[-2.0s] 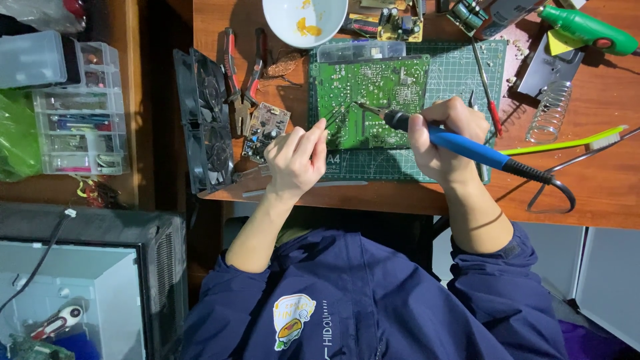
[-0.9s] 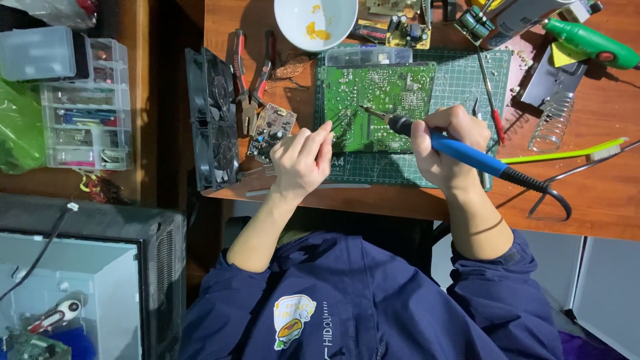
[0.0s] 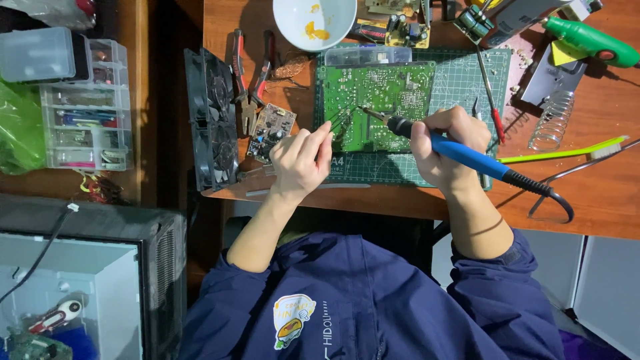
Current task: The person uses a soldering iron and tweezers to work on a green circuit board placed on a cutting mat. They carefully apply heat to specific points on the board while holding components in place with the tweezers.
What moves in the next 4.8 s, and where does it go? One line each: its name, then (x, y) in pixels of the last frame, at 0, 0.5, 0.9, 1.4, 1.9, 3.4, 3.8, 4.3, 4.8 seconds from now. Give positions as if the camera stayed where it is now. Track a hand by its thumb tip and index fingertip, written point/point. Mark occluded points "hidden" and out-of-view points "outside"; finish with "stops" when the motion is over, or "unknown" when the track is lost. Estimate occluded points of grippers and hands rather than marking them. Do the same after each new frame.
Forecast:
blue soldering iron: (459, 153) (461, 150) (468, 146) (463, 146) (464, 145) (461, 146) (463, 143) (472, 145) (464, 147)
right hand: (419, 119)/(424, 132) (425, 116)/(429, 128) (428, 112)/(430, 125) (422, 111)/(424, 125) (426, 110)/(427, 124) (423, 111)/(425, 125) (426, 111)/(428, 124) (430, 111)/(432, 127) (424, 113)/(427, 127)

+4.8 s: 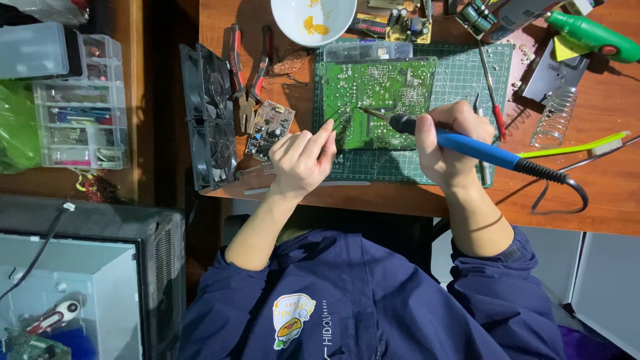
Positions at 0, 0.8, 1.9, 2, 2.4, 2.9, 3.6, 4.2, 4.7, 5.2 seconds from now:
black tweezers: (336, 119) (336, 118) (336, 120) (336, 120) (337, 119) (338, 120) (341, 121) (342, 123) (327, 119) (336, 85)
left hand: (332, 134)/(332, 124) (334, 133)/(334, 123) (333, 135)/(333, 124) (333, 135)/(333, 124) (332, 135)/(334, 124) (335, 137)/(336, 125) (335, 139)/(337, 128) (332, 141)/(336, 131) (323, 122)/(327, 113) (334, 95)/(331, 93)

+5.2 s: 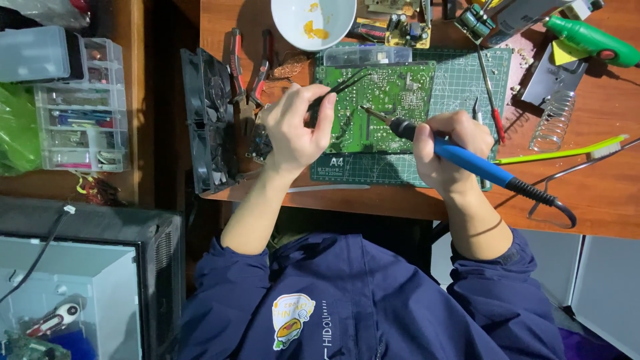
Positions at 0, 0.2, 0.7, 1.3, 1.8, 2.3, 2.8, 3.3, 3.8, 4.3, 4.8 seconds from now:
blue soldering iron: (459, 156) (456, 159) (450, 162) (450, 163) (453, 167) (445, 171) (446, 173) (444, 171) (448, 171) stops
black tweezers: (337, 89) (344, 97) stops
left hand: (335, 98)/(332, 96) (342, 106)/(335, 103) (343, 107)/(336, 104) stops
right hand: (426, 120)/(426, 132) (423, 122)/(423, 137) (416, 125)/(420, 138) (411, 127)/(416, 137) (414, 131)/(421, 148) (405, 136)/(407, 145) (406, 136)/(409, 148) (406, 136)/(408, 148) (411, 134)/(413, 147) stops

